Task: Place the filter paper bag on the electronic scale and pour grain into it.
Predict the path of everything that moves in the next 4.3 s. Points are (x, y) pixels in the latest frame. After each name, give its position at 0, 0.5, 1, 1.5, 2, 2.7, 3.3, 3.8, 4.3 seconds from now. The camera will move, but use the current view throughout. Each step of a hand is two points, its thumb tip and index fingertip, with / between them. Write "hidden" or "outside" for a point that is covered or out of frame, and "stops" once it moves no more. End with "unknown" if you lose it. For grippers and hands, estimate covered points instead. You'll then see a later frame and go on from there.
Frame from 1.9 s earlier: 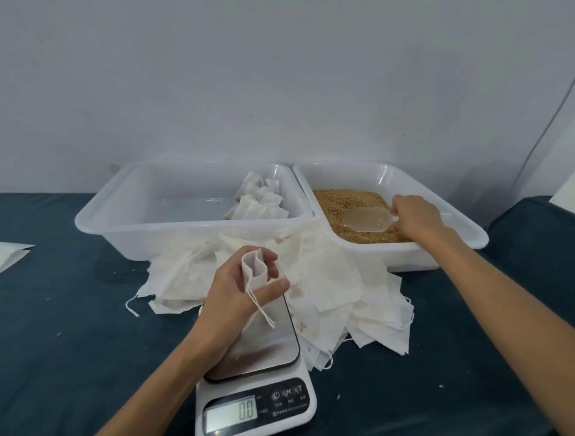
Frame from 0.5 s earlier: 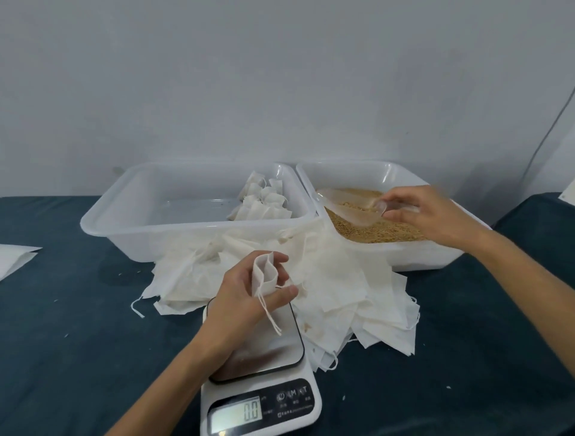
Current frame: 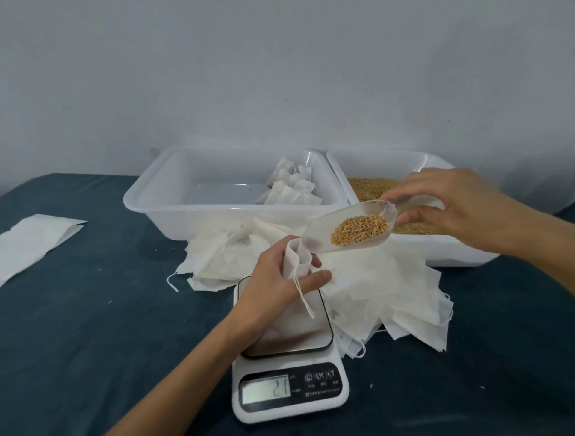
clear plastic scoop: (364, 223) (361, 225) (355, 227) (353, 225) stops
left hand: (326, 274)/(315, 262) (327, 273)/(318, 249) (331, 277)/(323, 251) (331, 278)/(322, 247) (334, 275)/(322, 245) stops
right hand: (397, 219)/(379, 207) (394, 216)/(376, 203) (389, 219)/(371, 204) (389, 215)/(369, 200) (388, 210)/(367, 196) (390, 207)/(370, 194) stops

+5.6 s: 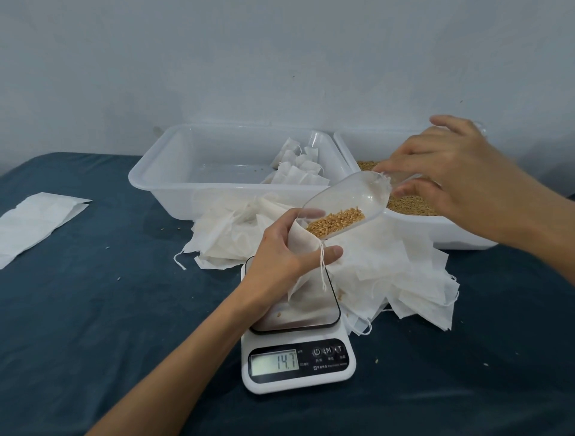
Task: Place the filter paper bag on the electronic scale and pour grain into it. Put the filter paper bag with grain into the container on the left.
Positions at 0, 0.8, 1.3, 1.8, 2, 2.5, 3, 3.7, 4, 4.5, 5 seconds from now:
clear plastic scoop: (358, 200) (358, 198) (357, 197) (355, 193) (353, 192) (347, 189) (377, 169) (399, 199) (403, 201) stops
white drawstring filter paper bag: (304, 253) (304, 253) (303, 252) (301, 252) (301, 252) (298, 253) (302, 252) (301, 258) (285, 201) (258, 179) (259, 178)
left hand: (340, 252)/(326, 217) (339, 252)/(326, 217) (338, 253)/(325, 218) (337, 247)/(324, 213) (337, 245)/(323, 214) (331, 241)/(317, 212) (333, 242)/(318, 210) (311, 226)/(324, 232) (282, 164)/(302, 174) (253, 174)/(254, 183) (374, 235)/(366, 226)
right hand: (401, 186)/(382, 171) (402, 183)/(383, 168) (403, 182)/(385, 167) (405, 174)/(384, 160) (400, 171)/(381, 157) (399, 154)/(375, 150) (405, 178)/(404, 157) (408, 174)/(408, 171) (385, 179)/(378, 187) (392, 181)/(387, 189) (420, 168)/(403, 175)

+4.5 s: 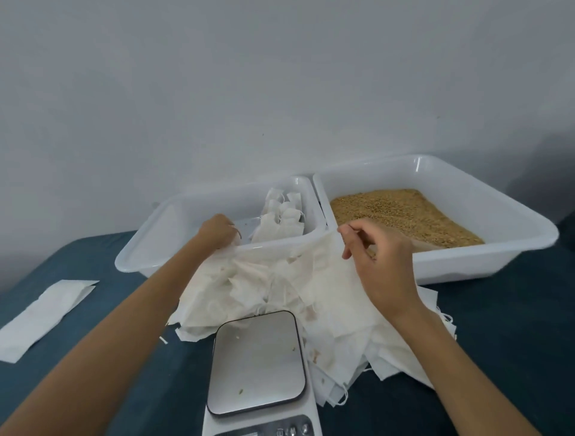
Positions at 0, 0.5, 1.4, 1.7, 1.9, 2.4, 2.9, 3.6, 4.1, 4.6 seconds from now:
white drawstring filter paper bag: hidden hidden (289, 279) (292, 282) (299, 286) (299, 278) (303, 286) (284, 267) (289, 270) (288, 284)
left hand: (231, 234)/(235, 242) (334, 289)/(326, 279) (297, 282)/(279, 302) (304, 286)/(286, 299) (289, 279)/(292, 288) (282, 277)/(279, 260) (286, 283)/(294, 273) (267, 265)/(281, 270) (265, 265)/(275, 259) (307, 312)/(300, 255)
right hand: (345, 228)/(341, 237) (366, 212)/(353, 220) (294, 262)/(301, 273) (292, 271)/(297, 276) (303, 271)/(305, 266) (302, 259)/(294, 258) (302, 266)/(295, 267) (305, 258)/(306, 273) (306, 257)/(305, 267) (293, 262)/(291, 268)

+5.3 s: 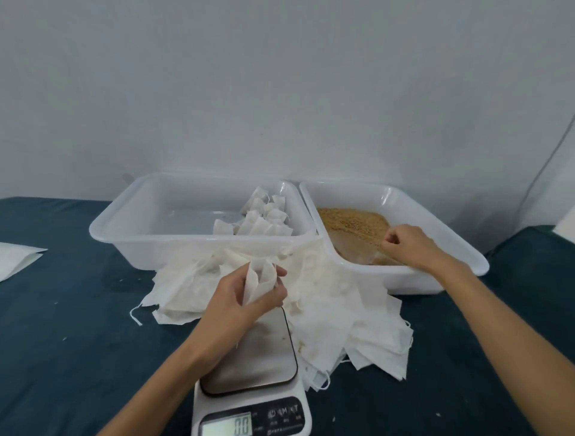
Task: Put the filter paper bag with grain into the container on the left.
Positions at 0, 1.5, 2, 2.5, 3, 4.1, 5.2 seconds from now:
clear plastic scoop: (364, 248) (373, 241) (374, 230) (348, 230) (335, 263) (325, 264) (324, 263)
white drawstring filter paper bag: (258, 288) (260, 292) (259, 292) (266, 301) (267, 300) (269, 306) (268, 306)
left hand: (286, 288)/(284, 275) (289, 298)/(285, 281) (287, 294)/(283, 277) (291, 308)/(287, 290) (296, 308)/(288, 292) (300, 313)/(296, 287) (303, 315)/(295, 283)
right hand: (380, 247)/(390, 253) (387, 251)/(390, 242) (391, 244)/(395, 235) (371, 243)/(363, 232) (364, 263)/(346, 245) (360, 259)/(339, 242) (358, 258)/(337, 242)

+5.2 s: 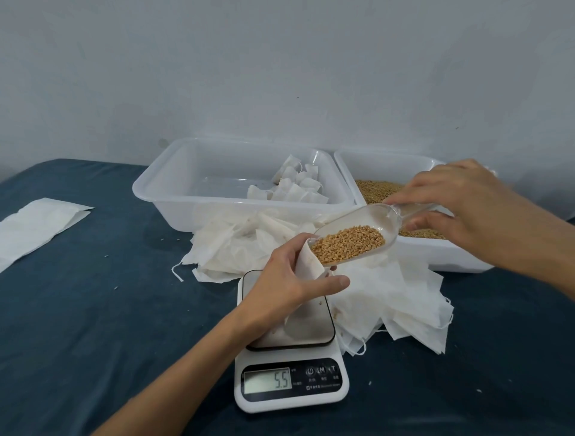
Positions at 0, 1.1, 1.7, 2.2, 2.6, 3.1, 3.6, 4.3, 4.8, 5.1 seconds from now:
clear plastic scoop: (367, 231) (367, 231) (366, 231) (365, 232) (366, 231) (366, 230) (367, 229) (367, 230) (388, 219) (414, 201)
right hand: (407, 226)/(384, 208) (406, 225)/(385, 206) (406, 225)/(384, 207) (407, 227)/(386, 209) (406, 226)/(386, 208) (407, 224)/(386, 206) (407, 223)/(387, 206) (407, 224)/(387, 206) (416, 233)/(408, 214) (434, 219)/(434, 206)

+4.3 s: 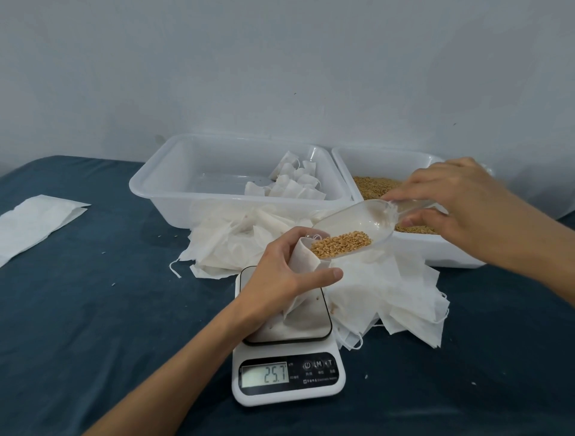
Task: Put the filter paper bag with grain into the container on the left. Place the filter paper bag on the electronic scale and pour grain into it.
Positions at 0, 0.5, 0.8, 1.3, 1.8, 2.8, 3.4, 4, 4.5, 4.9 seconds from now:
clear plastic scoop: (364, 226) (385, 214) (411, 197) (397, 219) stops
white drawstring filter paper bag: (304, 265) (306, 267) (304, 268) (303, 273) (272, 188) (263, 186) stops
white drawstring filter paper bag: hidden hidden hidden hidden hidden hidden (329, 236) (340, 229) (343, 223) (343, 225)
left hand: (340, 273)/(330, 240) (339, 270)/(330, 238) (338, 273)/(330, 237) (325, 255)/(328, 257) (283, 160)/(284, 164) (277, 150)/(273, 150) (304, 243)/(320, 245) (337, 220)/(334, 227) (328, 219)/(331, 230) (339, 224)/(342, 232)
right hand: (403, 220)/(383, 202) (413, 228)/(405, 210) (430, 215)/(431, 202) (413, 226)/(416, 216) (347, 229)/(342, 226) (362, 220)/(354, 215) (372, 214)/(365, 211) (352, 223)/(346, 229) (351, 224)/(355, 228) (346, 229)/(350, 223)

